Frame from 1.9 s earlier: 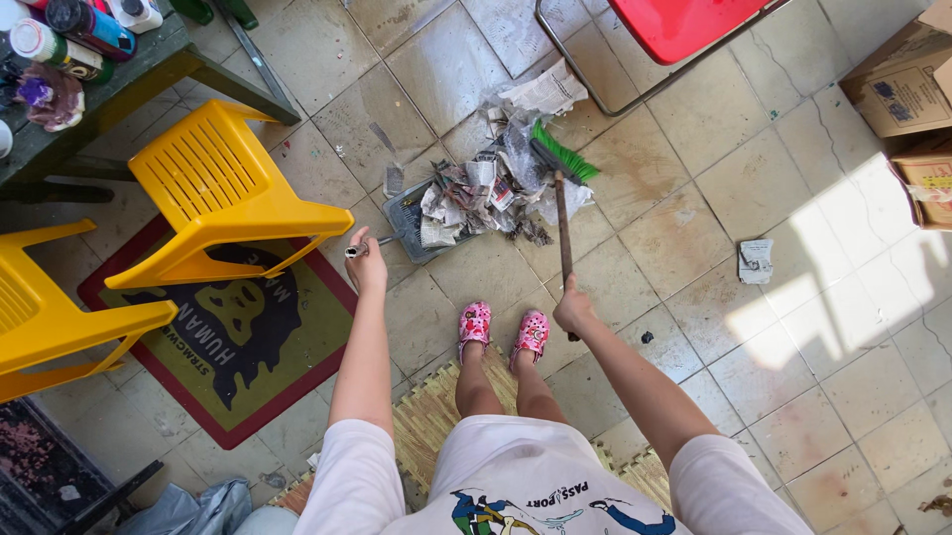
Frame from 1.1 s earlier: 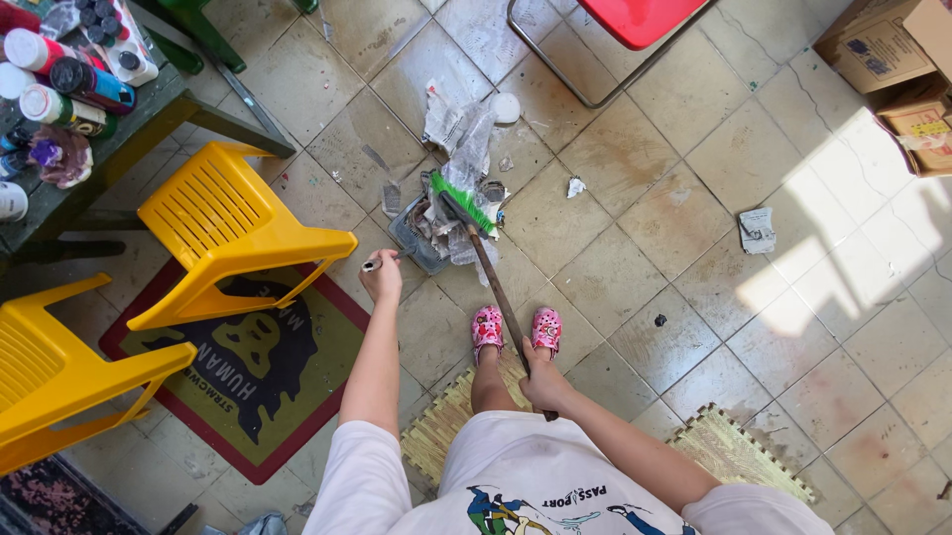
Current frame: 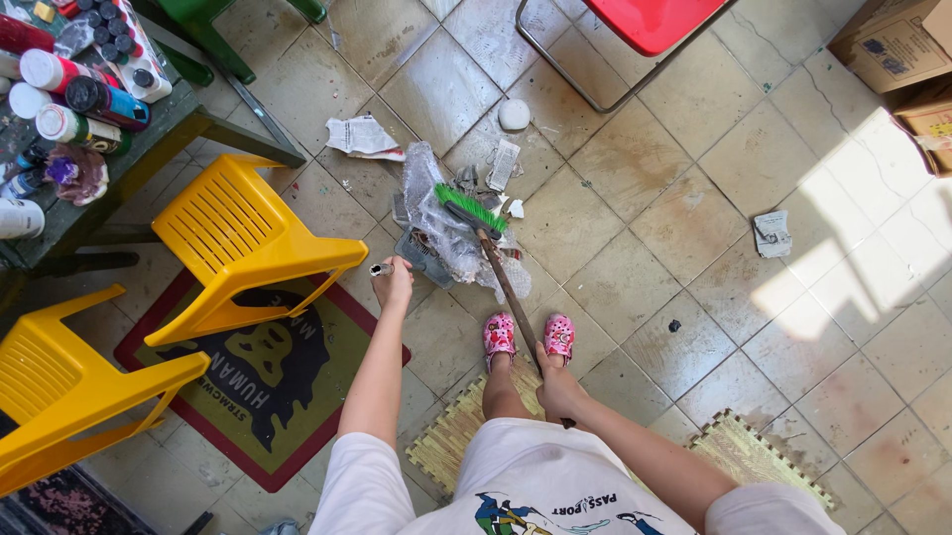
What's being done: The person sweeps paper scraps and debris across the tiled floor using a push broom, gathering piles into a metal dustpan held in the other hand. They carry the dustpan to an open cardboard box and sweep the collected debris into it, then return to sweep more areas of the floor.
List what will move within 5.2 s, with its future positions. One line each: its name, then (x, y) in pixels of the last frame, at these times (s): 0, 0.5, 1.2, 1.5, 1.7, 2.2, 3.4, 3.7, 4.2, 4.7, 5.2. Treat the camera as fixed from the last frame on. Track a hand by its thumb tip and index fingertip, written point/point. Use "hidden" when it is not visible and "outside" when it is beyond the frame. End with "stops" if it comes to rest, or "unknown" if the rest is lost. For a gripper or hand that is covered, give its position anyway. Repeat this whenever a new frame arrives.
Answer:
green-bristled broom with wooden handle: (497, 272) (587, 261) outside outside outside outside outside outside outside outside outside
grey long-handled dustpan: (424, 256) (509, 221) outside outside outside outside outside outside outside outside outside
clear bubble wrap sheet: (446, 223) (544, 202) outside outside outside outside outside outside outside outside outside
bunch of crumpled newspaper scraps: (443, 242) (547, 213) outside outside outside outside outside outside outside outside outside
left hand: (399, 252)/(410, 262) (463, 220)/(472, 233) (948, 59)/(930, 85) outside outside outside outside outside outside outside outside
right hand: (545, 383)/(542, 334) (619, 424)/(630, 371) outside outside outside outside outside outside outside outside outside

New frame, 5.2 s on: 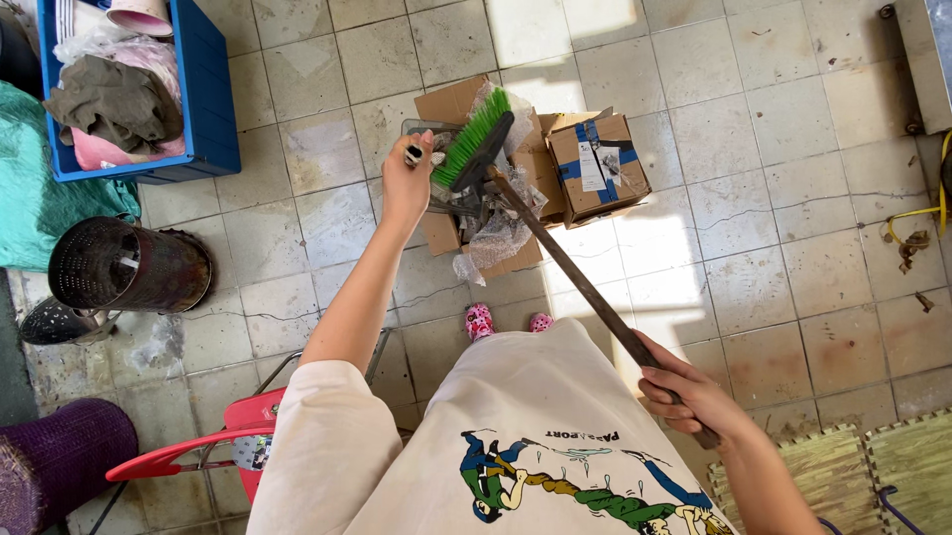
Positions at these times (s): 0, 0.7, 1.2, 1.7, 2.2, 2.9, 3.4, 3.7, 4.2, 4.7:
green-bristled broom with wooden handle: (550, 245) (563, 255) (540, 254) (547, 242) (564, 258) (556, 242) (580, 256) (518, 250) (557, 259) (522, 259)
grey long-handled dustpan: (439, 166) (450, 179) (433, 151) (444, 148) (401, 164) (454, 175) (415, 167) (435, 184) (457, 185) (463, 187)
clear bubble wrap sheet: (498, 208) (505, 218) (500, 185) (487, 183) (481, 178) (494, 188) (476, 182) (495, 180) (497, 188) (500, 178)
bunch of crumpled newspaper scraps: (469, 193) (474, 181) (467, 174) (492, 190) (478, 175) (471, 182) stops
left hand: (429, 133)/(426, 154) (421, 143)/(418, 176) (439, 153)/(428, 171) (391, 173)/(395, 191) (325, 160)/(339, 176) (385, 130)/(395, 149) (397, 139)/(398, 143) (401, 138)/(411, 147) (426, 157)/(431, 175) (435, 158)/(439, 174)
right hand: (644, 373)/(628, 334) (618, 375)/(621, 338) (596, 348)/(597, 317) (597, 304)/(591, 280) (644, 381)/(638, 343) (612, 364)/(609, 328) (648, 382)/(640, 341) (588, 356)/(579, 320) (610, 365)/(611, 328) (591, 367)/(585, 331)

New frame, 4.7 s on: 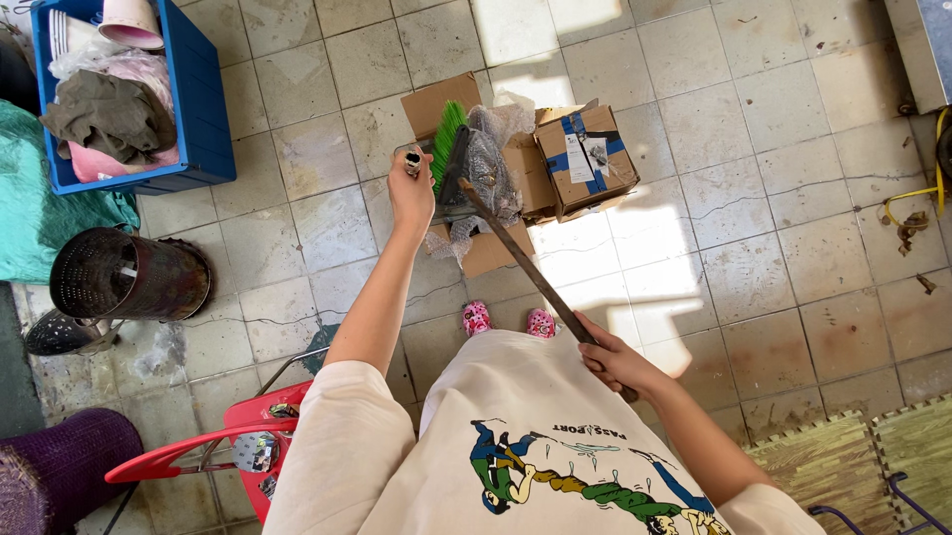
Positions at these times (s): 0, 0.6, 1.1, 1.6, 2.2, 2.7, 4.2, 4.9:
green-bristled broom with wooden handle: (513, 248) (532, 252) (556, 258) (557, 229) (499, 206) (478, 157) (507, 134) (627, 84)
grey long-handled dustpan: (451, 178) (427, 174) (403, 168) (397, 182) (342, 188) (350, 237) (358, 248) (386, 233)
clear bubble wrap sheet: (491, 171) (492, 168) (494, 173) (457, 138) stops
left hand: (422, 149)/(426, 166) (410, 153)/(409, 176) (384, 148)/(384, 171) (327, 171)/(341, 191) (273, 225)/(294, 239) (269, 260)/(287, 269) (264, 294)/(283, 302) (290, 285)/(308, 293)
right hand: (584, 352)/(579, 317) (600, 357)/(596, 320) (620, 356)/(614, 321) (615, 311)/(612, 276) (517, 238)/(517, 230) (522, 151)/(484, 147) (537, 82)/(538, 114) outside/(748, 53)

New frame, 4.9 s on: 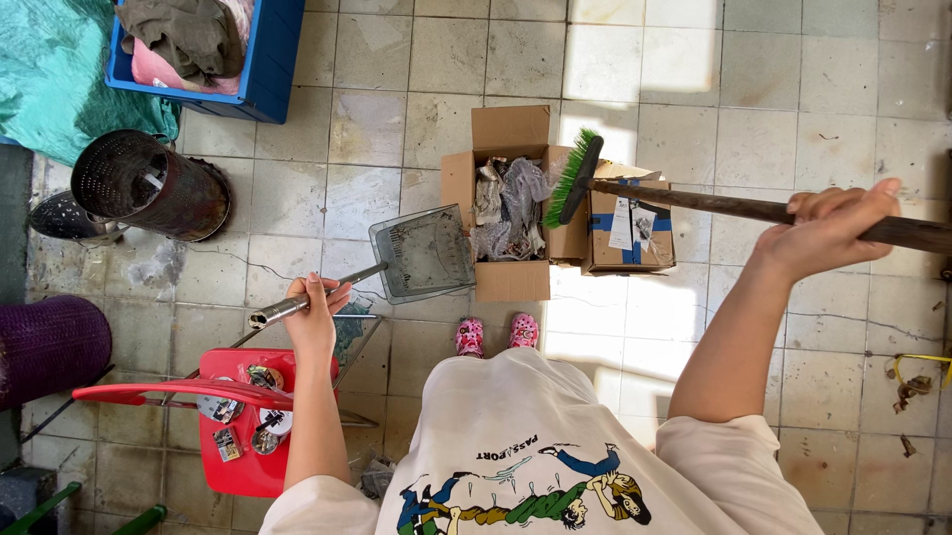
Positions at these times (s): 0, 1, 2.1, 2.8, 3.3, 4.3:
green-bristled broom with wooden handle: (707, 204) (556, 224) (537, 227) (719, 282) (728, 464) (695, 520)
grey long-handled dustpan: (419, 253) (411, 261) (405, 261) (411, 246) (448, 245) (657, 314)
left hand: (311, 276)/(326, 288) (308, 281)/(322, 293) (300, 286)/(314, 299) (301, 253)/(311, 269) (335, 220)/(339, 236) (618, 312)/(603, 321)
right hand: (890, 183)/(839, 224) (603, 190)/(594, 214) (551, 196)/(549, 218) (941, 360)/(879, 369) (828, 495)/(804, 493) outside

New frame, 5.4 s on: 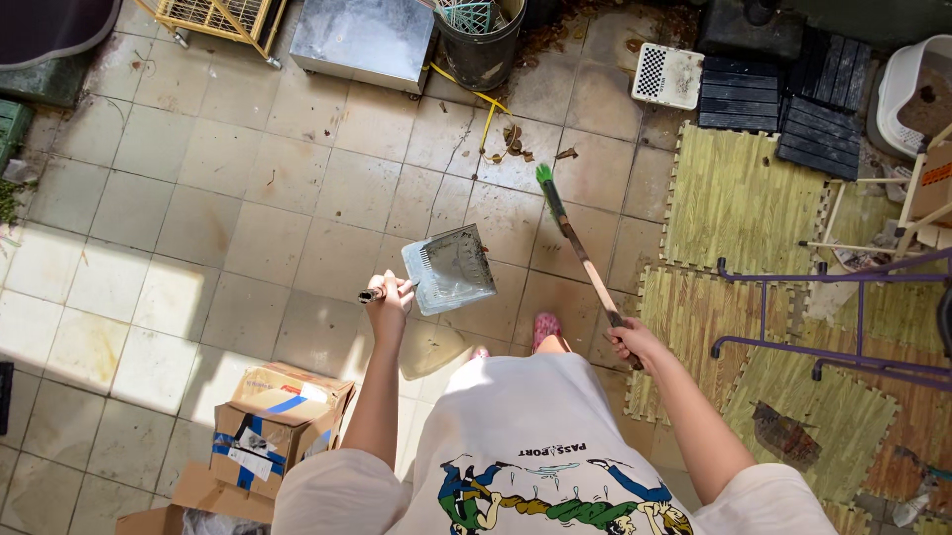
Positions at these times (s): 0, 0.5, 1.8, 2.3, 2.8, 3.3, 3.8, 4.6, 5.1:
green-bristled broom with wooden handle: (583, 256) (547, 89) (540, 141) (600, 177) (628, 157) (652, 140) (625, 156) (515, 174) (391, 140)
grey long-handled dustpan: (446, 270) (455, 214) (439, 202) (431, 220) stops
yellow plastic strap: (488, 104) (488, 104) (488, 104) (488, 104) (488, 104) (500, 126) (463, 137) (328, 274) outside
left hand: (389, 269)/(397, 286) (411, 219)/(422, 227) (396, 204)/(387, 211) (451, 216)/(446, 218) (507, 153)/(501, 144) (510, 141)/(512, 145) (469, 145)/(471, 153) (299, 335)/(297, 337) outside
right hand: (604, 326)/(609, 325) (567, 131)/(568, 114) (575, 199)/(568, 167) (659, 244)/(656, 228) unknown

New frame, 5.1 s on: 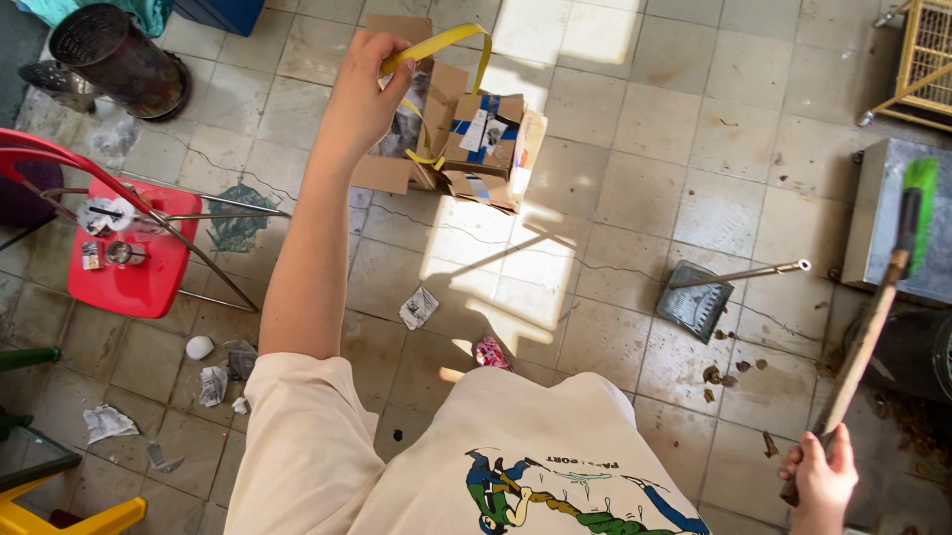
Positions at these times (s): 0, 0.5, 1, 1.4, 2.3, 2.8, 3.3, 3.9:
green-bristled broom with wooden handle: (875, 320) (796, 130) (627, 176) (588, 218) (550, 263) (546, 290) (575, 423) outside
yellow plastic strap: (473, 52) outside (362, 6) (375, 76) (382, 75) (382, 75) (382, 75) hidden
left hand: (410, 66)/(406, 55) (335, 24)/(331, 18) (336, 41)/(333, 34) (377, 84)/(373, 83) (408, 154)/(376, 125) (391, 203)/(370, 175) (495, 261)/(502, 249) (699, 328)/(715, 280)
right hand: (805, 434)/(834, 416) (768, 267)/(780, 250) (628, 262)/(638, 246) (569, 286)/(585, 278) (520, 339)/(540, 328) (486, 362)/(502, 362) (508, 470)/(510, 470) outside

